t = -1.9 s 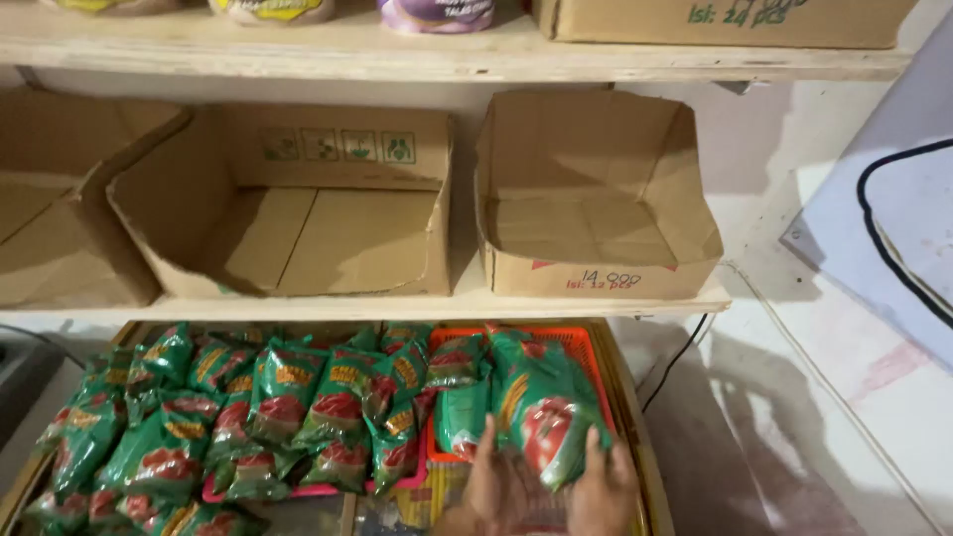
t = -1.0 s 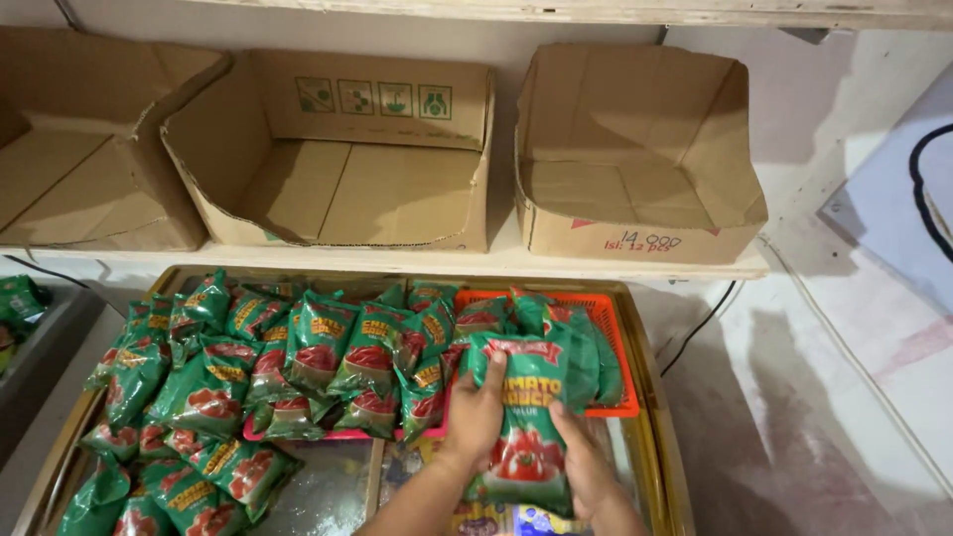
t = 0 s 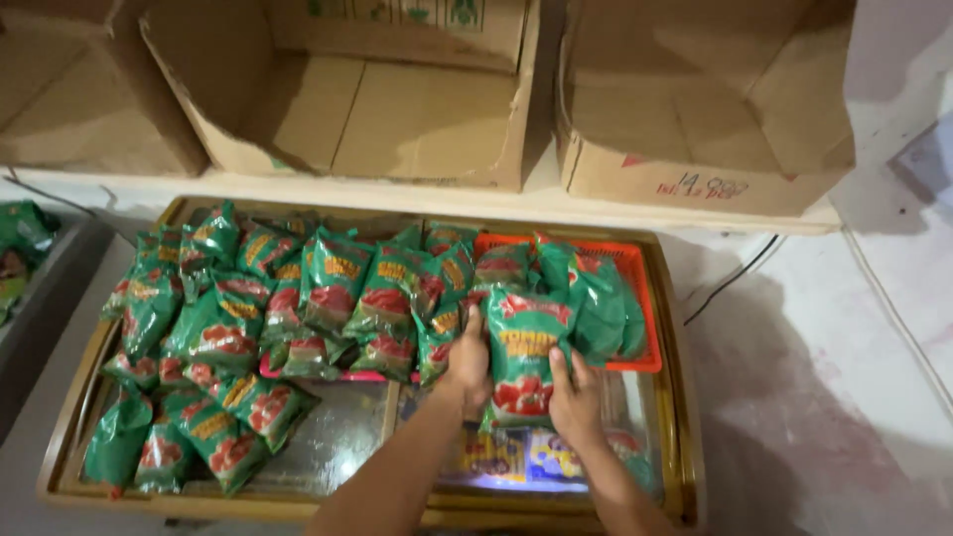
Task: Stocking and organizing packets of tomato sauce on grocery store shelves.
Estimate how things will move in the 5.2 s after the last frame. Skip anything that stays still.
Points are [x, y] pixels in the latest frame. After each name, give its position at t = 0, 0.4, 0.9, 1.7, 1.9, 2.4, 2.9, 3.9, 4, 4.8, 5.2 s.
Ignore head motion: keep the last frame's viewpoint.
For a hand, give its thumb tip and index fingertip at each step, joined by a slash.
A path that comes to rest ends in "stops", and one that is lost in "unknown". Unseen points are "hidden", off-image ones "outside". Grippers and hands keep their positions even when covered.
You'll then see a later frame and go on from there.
green tomato sauce packet: [526, 357] [524, 368] [525, 363] [545, 371] [535, 373] [529, 393] [533, 377] [566, 353] [560, 352] [522, 362] [528, 358]
left hand: [475, 308]/[512, 309] [495, 329]/[520, 335] [492, 337]/[522, 338] [523, 318]/[505, 304] [602, 394]/[591, 329] [521, 280]/[495, 273] [465, 324]/[486, 333] [590, 362]/[572, 311] [570, 333]/[531, 292] [497, 351]/[537, 345] [505, 354]/[533, 335]
right hand: [554, 348]/[552, 344] [552, 361]/[543, 353] [492, 386]/[497, 332] [601, 339]/[566, 326] [588, 366]/[571, 375] [592, 367]/[576, 343] [597, 353]/[581, 331] [604, 330]/[569, 334] [593, 331]/[564, 318] [508, 365]/[519, 301] [554, 328]/[563, 299]

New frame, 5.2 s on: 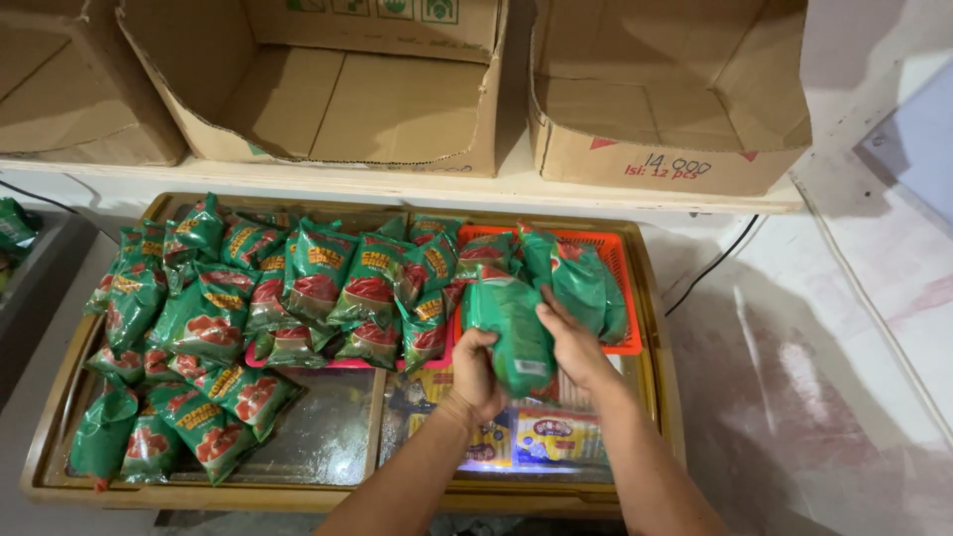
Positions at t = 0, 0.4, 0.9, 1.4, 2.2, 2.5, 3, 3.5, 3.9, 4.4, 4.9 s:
green tomato sauce packet: [514, 335] [545, 322] [553, 346] [552, 359] [548, 348] [553, 340] [549, 337] [525, 343] [538, 341] [537, 348] [542, 336]
left hand: [491, 330]/[518, 312] [586, 329]/[529, 285] [495, 268]/[526, 298] [506, 270]/[529, 285] [510, 253]/[542, 272] [511, 240]/[560, 256] [520, 292]/[488, 272] [504, 295]/[538, 303] [503, 296]/[541, 302] [512, 300]/[552, 314] [521, 282]/[523, 281]
right hand: [539, 305]/[548, 278] [581, 306]/[522, 288] [601, 318]/[524, 312] [599, 330]/[515, 322] [595, 344]/[511, 343] [601, 338]/[521, 334] [587, 332]/[556, 314] [547, 328]/[538, 313] [581, 317]/[568, 322] [601, 323]/[541, 322] [578, 327]/[551, 315]

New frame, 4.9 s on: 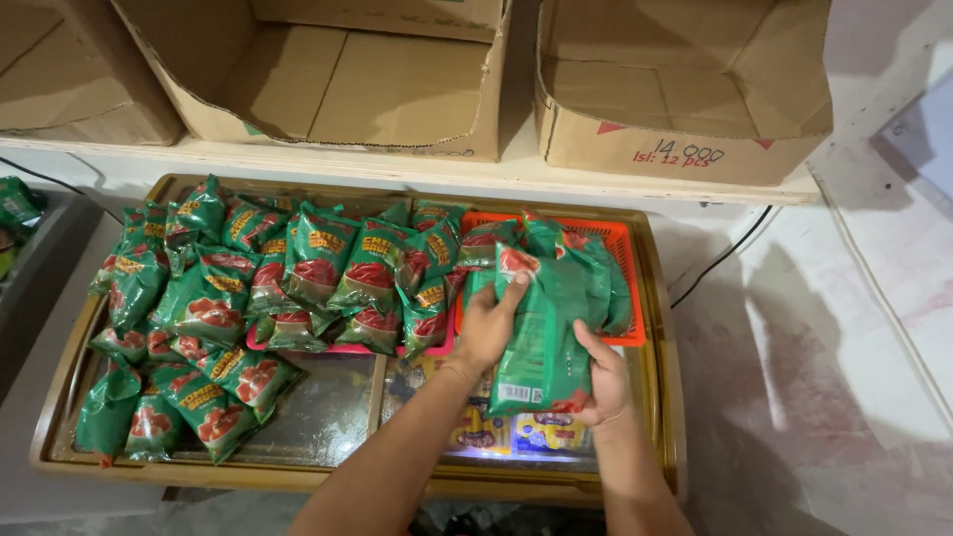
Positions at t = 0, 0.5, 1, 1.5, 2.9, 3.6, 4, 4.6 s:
green tomato sauce packet: [542, 332] [540, 328] [515, 329] [543, 326] [559, 300] [702, 153] [765, 53] [710, 75]
left hand: [522, 277]/[524, 276] [536, 296]/[499, 285] [471, 293]/[521, 294] [513, 293]/[546, 294] [524, 257]/[574, 271] [700, 67]/[702, 67] outside [684, 11]/[663, 52]
right hand: [580, 323]/[551, 310] [546, 334]/[560, 289] [541, 351]/[548, 301] [574, 310]/[571, 287] [623, 314]/[617, 286] [777, 187]/[738, 180] [849, 63]/[802, 66] [773, 96]/[780, 85]

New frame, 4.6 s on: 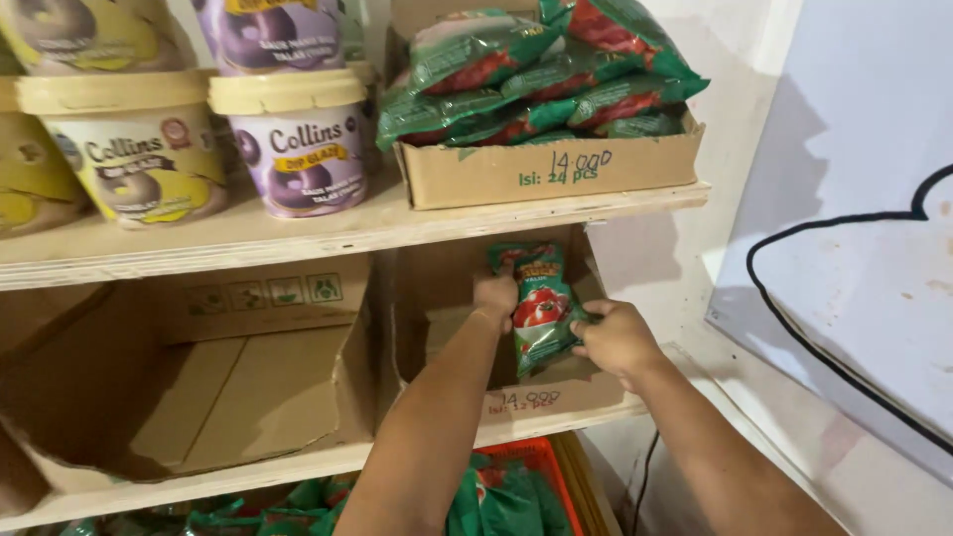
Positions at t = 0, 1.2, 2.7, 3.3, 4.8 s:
green tomato sauce packet: [538, 305] [545, 335] [545, 334] [558, 337] [555, 328]
green tomato sauce packet: [511, 503] [511, 503] [511, 503] [511, 503] [531, 498]
left hand: [509, 263]/[510, 287] [573, 328]/[560, 294] [584, 352]/[581, 327] [583, 321]/[564, 288] outside
right hand: [572, 325]/[581, 309] [523, 404]/[567, 345] [528, 411]/[620, 340] [536, 413]/[623, 337] [551, 492]/[554, 483]

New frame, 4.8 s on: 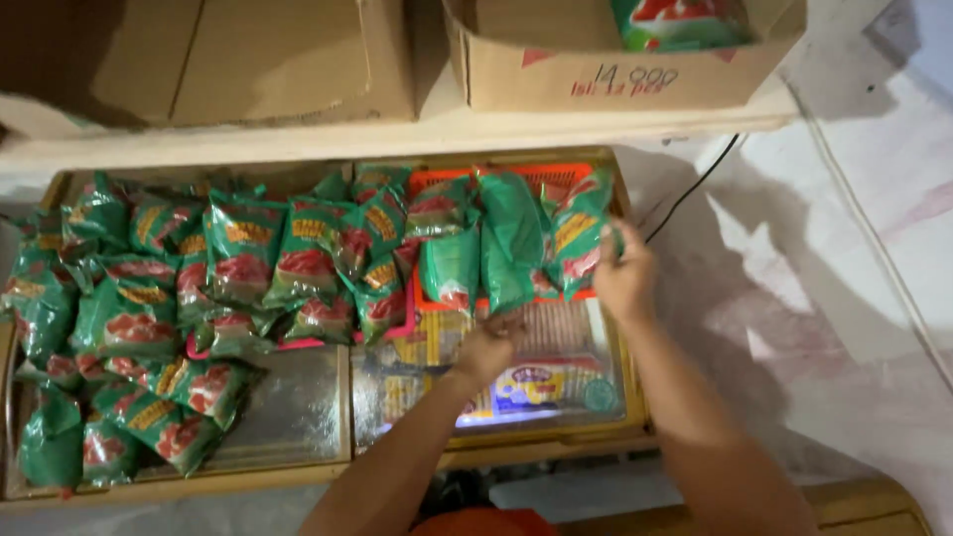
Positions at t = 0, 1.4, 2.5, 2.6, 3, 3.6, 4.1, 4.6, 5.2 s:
green tomato sauce packet: [579, 234] [513, 334] [510, 376] [508, 372] [518, 327] [508, 329] [506, 338] [510, 330] [510, 325]
left hand: [521, 329]/[521, 323] [482, 346]/[505, 334] [528, 306]/[479, 285] [532, 315]/[500, 280] [570, 446]/[575, 370] [528, 303]/[496, 284] [498, 325]/[513, 333] [516, 356]/[509, 326] [513, 361]/[510, 331]
right hand: [602, 231]/[605, 224] [554, 289]/[510, 294] [548, 325]/[552, 304] [547, 326]/[553, 303] [565, 285]/[525, 276] [538, 276]/[522, 274] [534, 287]/[517, 282] [550, 279]/[537, 268] [560, 267]/[536, 257]

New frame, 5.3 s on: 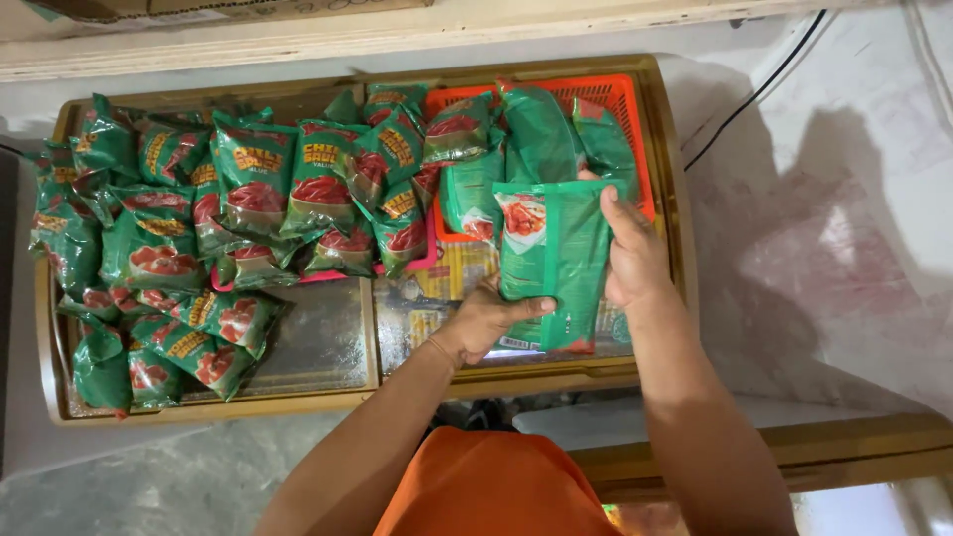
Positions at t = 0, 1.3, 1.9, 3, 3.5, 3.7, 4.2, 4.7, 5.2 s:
green tomato sauce packet: [551, 266] [549, 263] [561, 234] [542, 232] [530, 234] [514, 231] [530, 217] [534, 236] [531, 231]
left hand: [552, 306]/[550, 271] [536, 275]/[540, 255] [532, 220]/[537, 190] [484, 144]/[502, 143] [531, 214]/[549, 227] [502, 209]/[535, 216] [496, 198]/[527, 187] [502, 192]/[524, 190] [493, 171]/[507, 166]
right hand: [610, 193]/[580, 180] [611, 182]/[576, 170] [629, 160]/[593, 150] [557, 282]/[544, 239] [528, 268]/[534, 215] [518, 274]/[527, 227] [554, 264]/[541, 241] [551, 291]/[540, 260] [555, 294]/[543, 261]

